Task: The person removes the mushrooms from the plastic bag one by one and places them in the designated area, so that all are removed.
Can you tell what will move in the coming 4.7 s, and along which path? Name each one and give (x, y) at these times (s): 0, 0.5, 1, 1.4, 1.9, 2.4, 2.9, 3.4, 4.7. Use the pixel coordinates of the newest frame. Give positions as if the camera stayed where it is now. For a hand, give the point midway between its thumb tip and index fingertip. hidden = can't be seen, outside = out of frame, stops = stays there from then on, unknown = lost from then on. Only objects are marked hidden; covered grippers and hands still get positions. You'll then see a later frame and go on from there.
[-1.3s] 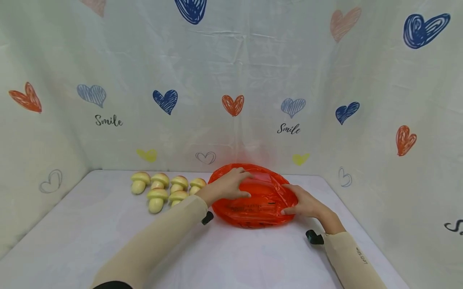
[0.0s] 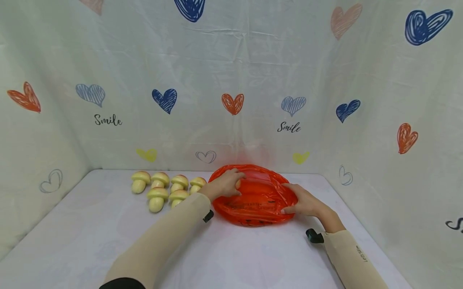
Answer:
cream mushroom with pinkish cap: (238, 184) (242, 188) (244, 190) (245, 191) (246, 191) (250, 189) (251, 187) (243, 190) (167, 187)
left hand: (243, 188) (243, 191) (245, 191) (246, 192) (247, 192) (251, 191) (253, 188) (245, 193) (165, 190)

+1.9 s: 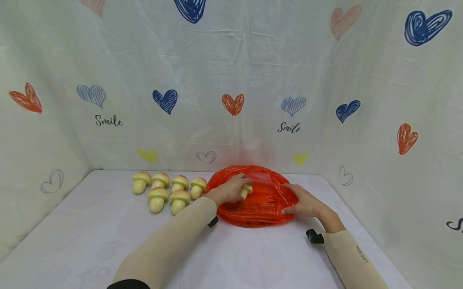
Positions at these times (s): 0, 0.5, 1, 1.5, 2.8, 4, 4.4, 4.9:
cream mushroom with pinkish cap: (246, 191) (250, 189) (252, 187) (243, 190) (167, 188) (134, 196) stops
left hand: (247, 193) (251, 191) (254, 188) (245, 193) (165, 190) (133, 197) (135, 199) (136, 199)

